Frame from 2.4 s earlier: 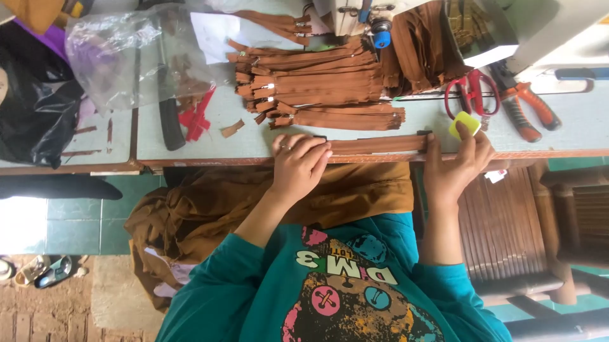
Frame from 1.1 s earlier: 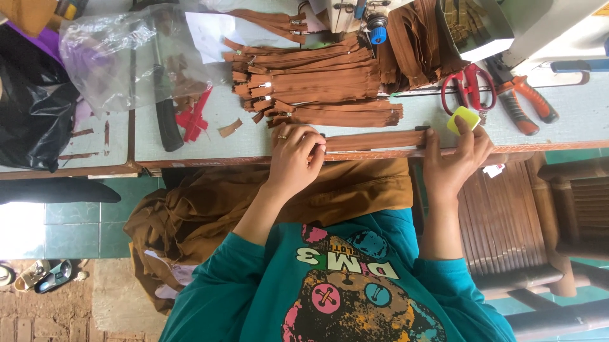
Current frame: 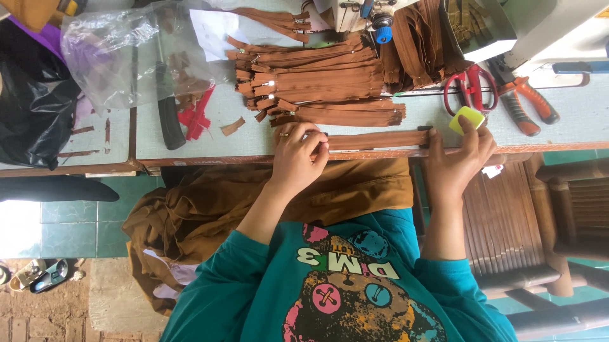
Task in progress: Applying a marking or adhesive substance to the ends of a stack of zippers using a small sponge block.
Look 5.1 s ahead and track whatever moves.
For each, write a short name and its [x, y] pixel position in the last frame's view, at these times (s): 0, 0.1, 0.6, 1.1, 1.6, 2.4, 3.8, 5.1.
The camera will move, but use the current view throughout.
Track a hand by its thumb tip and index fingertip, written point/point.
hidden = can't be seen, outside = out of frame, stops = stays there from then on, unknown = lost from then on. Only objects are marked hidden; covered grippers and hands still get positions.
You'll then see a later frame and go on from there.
yellow marking block: [467, 121] [476, 120] [360, 136] [336, 137] [343, 140] [368, 139] [365, 119] [378, 118]
brown zipper: [368, 141] [368, 141] [363, 142] [363, 141] [365, 140] [361, 141] [336, 115] [336, 115]
brown zipper: hidden hidden hidden hidden hidden hidden [271, 25] [346, 141]
left hand: [323, 145]/[322, 144] [323, 144]/[322, 147] [322, 143]/[321, 142] [321, 144]/[319, 141] [319, 142]/[319, 142] [321, 144]/[322, 144] [273, 35]/[283, 30] [334, 135]/[332, 132]
right hand: [438, 132]/[460, 119] [448, 128]/[469, 116] [353, 142]/[362, 120] [339, 139]/[341, 121] [345, 143]/[349, 126] [365, 144]/[373, 137] [364, 121]/[370, 121] [377, 124]/[384, 127]

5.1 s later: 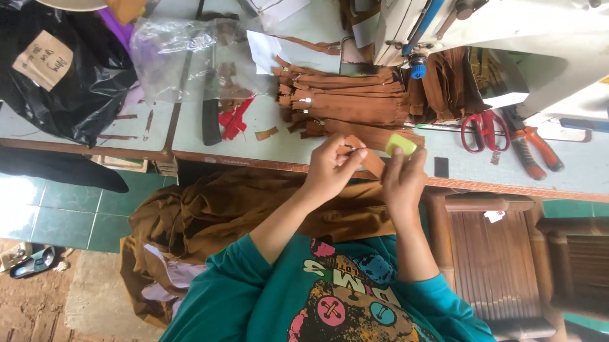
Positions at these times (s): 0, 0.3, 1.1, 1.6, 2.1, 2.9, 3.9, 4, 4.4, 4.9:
yellow marking block: [401, 145] [406, 140] [424, 176] [423, 177] [435, 174] [376, 158] [366, 154] [362, 161] [357, 162] [394, 153]
brown zipper: [371, 161] [369, 163] [388, 164] [388, 164] [387, 163] [381, 163] [382, 160] [383, 160] [384, 162] [375, 165]
left hand: [364, 153]/[362, 150] [351, 158]/[343, 143] [354, 162]/[354, 159] [348, 162]/[345, 159] [346, 161]/[347, 149] [342, 159]/[343, 159] stops
right hand: [400, 150]/[405, 154] [403, 147]/[414, 149] [421, 179]/[433, 168] [420, 179]/[432, 171] [432, 178]/[437, 176] [374, 160]/[385, 146] [367, 156]/[373, 143] [364, 162]/[370, 152] [360, 163]/[366, 152] [398, 153]/[399, 150]

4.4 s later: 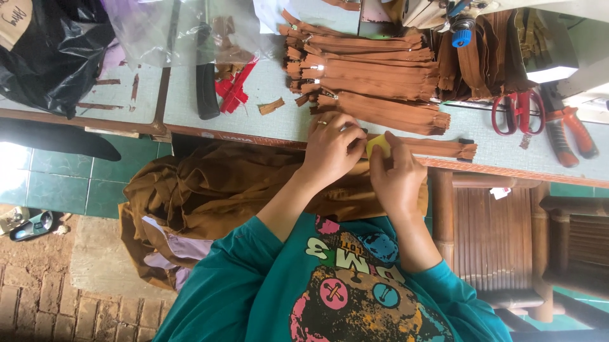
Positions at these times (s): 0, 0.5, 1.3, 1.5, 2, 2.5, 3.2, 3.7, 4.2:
yellow marking block: [378, 145] [421, 137] [412, 114] [417, 100] [422, 116] [407, 117] [440, 191] [420, 175] [460, 169]
brown zipper: [407, 146] [397, 149] [365, 108] [363, 97] [369, 107] stops
brown zipper: outside outside outside outside outside outside [420, 198] [391, 156] [410, 150]
left hand: [361, 139]/[361, 138] [361, 140]/[360, 140] [337, 106]/[339, 105] [331, 92]/[332, 88] outside outside [420, 191]/[438, 206] [375, 160]/[392, 152] [376, 146]/[381, 138]
right hand: [381, 146]/[389, 135] [427, 138]/[427, 134] [415, 115]/[421, 116] [425, 100]/[425, 102] [423, 120]/[429, 121] [408, 122]/[417, 119] [438, 182]/[429, 190] [420, 167]/[416, 175] [465, 162]/[464, 173]

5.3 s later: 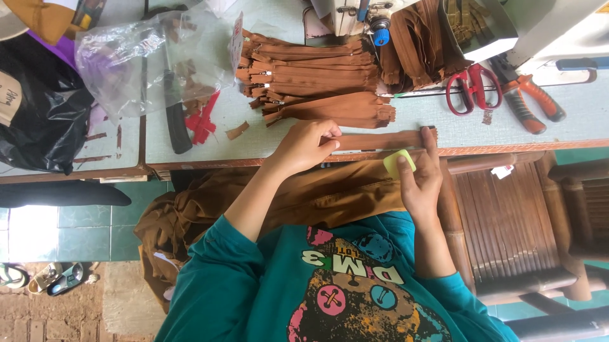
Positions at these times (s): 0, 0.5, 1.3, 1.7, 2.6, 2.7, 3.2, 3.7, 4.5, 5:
yellow marking block: [399, 163] [402, 163] [401, 163] [401, 163] [406, 160] [408, 154] [345, 138] [339, 138] [339, 149] [419, 138]
left hand: [335, 144]/[338, 137] [330, 145]/[333, 133] [323, 149]/[325, 147] [324, 154]/[326, 145] [324, 146]/[324, 147] [324, 146]/[324, 147] [323, 146]/[324, 145] [321, 147]/[322, 145] stops
right hand: [404, 157]/[401, 163] [407, 157]/[405, 163] [407, 157]/[404, 164] [407, 157]/[404, 165] [410, 152]/[405, 161] [412, 149]/[411, 156] [350, 138]/[353, 132] [339, 140]/[341, 123] [340, 151]/[342, 134] [420, 139]/[421, 135]

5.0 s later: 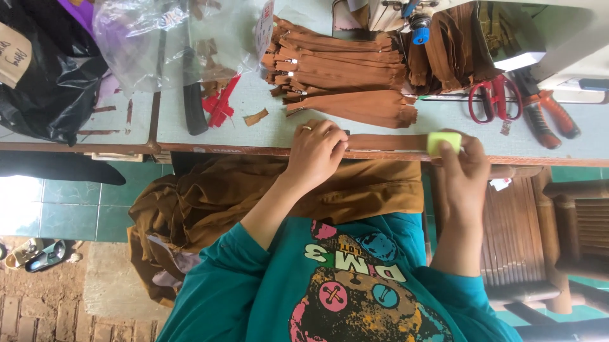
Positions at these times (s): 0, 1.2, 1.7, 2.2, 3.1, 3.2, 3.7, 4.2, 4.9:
yellow marking block: [443, 143] [421, 158] [425, 155] [423, 161] [440, 146] [443, 147] [427, 166] stops
brown zipper: [388, 143] [387, 143] [390, 144] [389, 145] [390, 144] [393, 144] [401, 144] [401, 141] [393, 142]
stack of brown zippers: [336, 70] [324, 59] [299, 45] [297, 35] stops
left hand: [342, 146]/[341, 142] [332, 90]/[340, 50] [313, 64]/[333, 37] [340, 126]/[361, 106] [347, 143]/[345, 128] [351, 142]/[348, 126] [401, 167]/[406, 148] [395, 163]/[396, 143] [349, 144]/[351, 143]
right hand: [445, 144]/[446, 141] [420, 160]/[424, 161] [424, 157]/[429, 161] [421, 159]/[424, 162] [441, 144]/[449, 142] [446, 147]/[454, 143] [431, 164]/[431, 159] [425, 163]/[427, 162] [429, 162]/[427, 163]

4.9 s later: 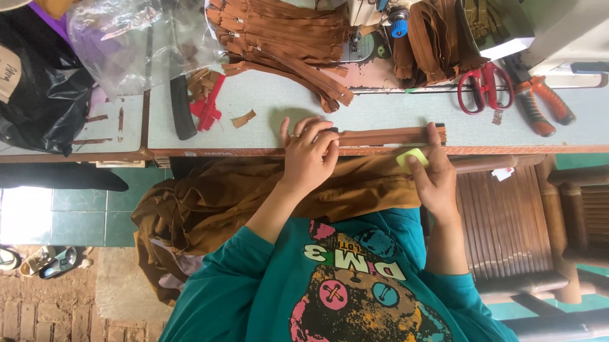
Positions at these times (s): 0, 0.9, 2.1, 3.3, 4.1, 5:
yellow marking block: [412, 159] [447, 155] [429, 163] [446, 121] [444, 140] [441, 157]
left hand: [335, 141]/[337, 140] [407, 141]/[421, 133] [427, 135]/[430, 133] [425, 133]/[426, 134] [425, 132]/[426, 134] [327, 138]/[331, 140]
right hand: [416, 156]/[414, 157] [450, 153]/[445, 152] [422, 161]/[424, 163] [449, 121]/[458, 109] [448, 148]/[452, 131] [439, 163]/[438, 128]

